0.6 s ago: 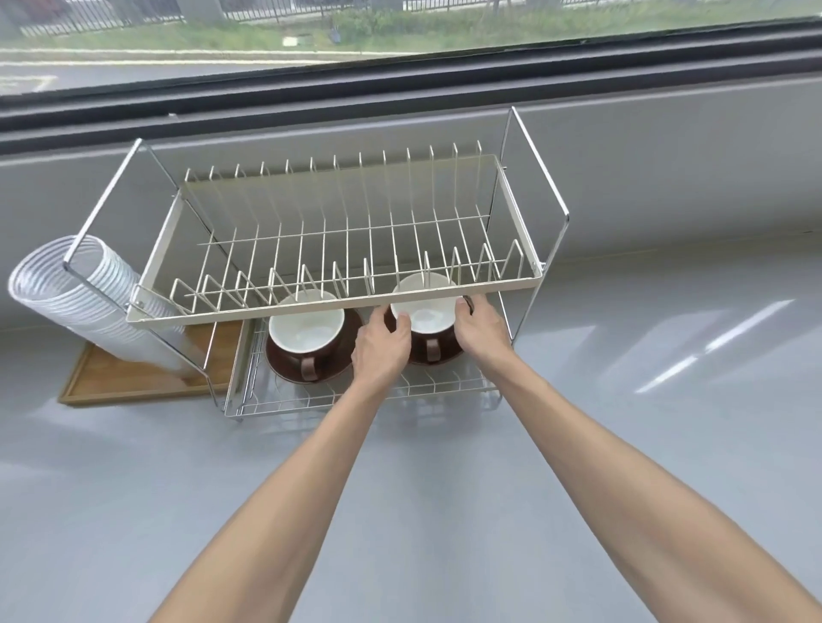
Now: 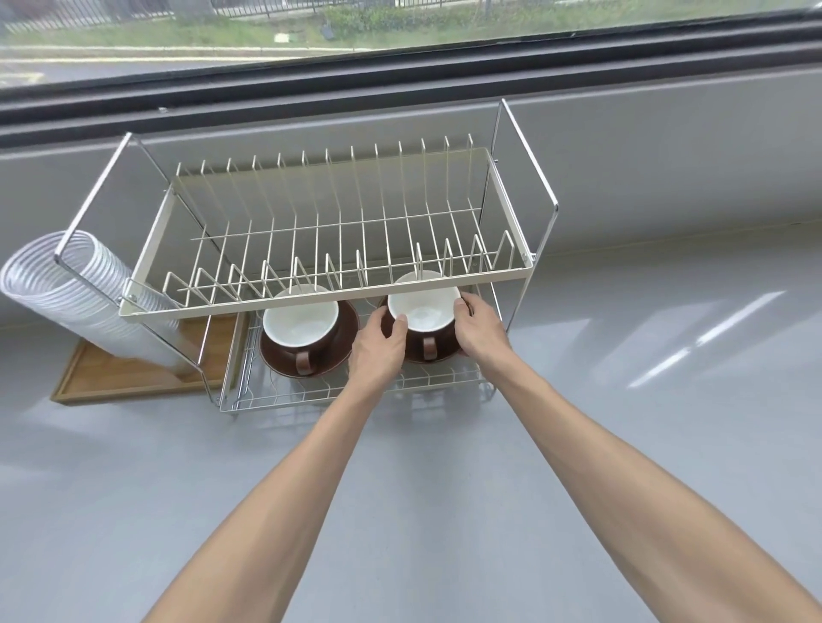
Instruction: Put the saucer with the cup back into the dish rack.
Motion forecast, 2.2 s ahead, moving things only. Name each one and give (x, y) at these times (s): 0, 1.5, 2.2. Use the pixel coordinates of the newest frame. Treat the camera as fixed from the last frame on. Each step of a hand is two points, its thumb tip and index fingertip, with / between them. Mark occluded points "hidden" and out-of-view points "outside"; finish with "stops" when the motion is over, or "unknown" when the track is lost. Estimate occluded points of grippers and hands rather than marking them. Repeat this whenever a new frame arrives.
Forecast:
left hand: (407, 310)/(387, 303) (267, 325)/(266, 314) (272, 330)/(267, 318)
right hand: (460, 297)/(452, 294) (334, 309)/(336, 316) (340, 314)/(348, 304)

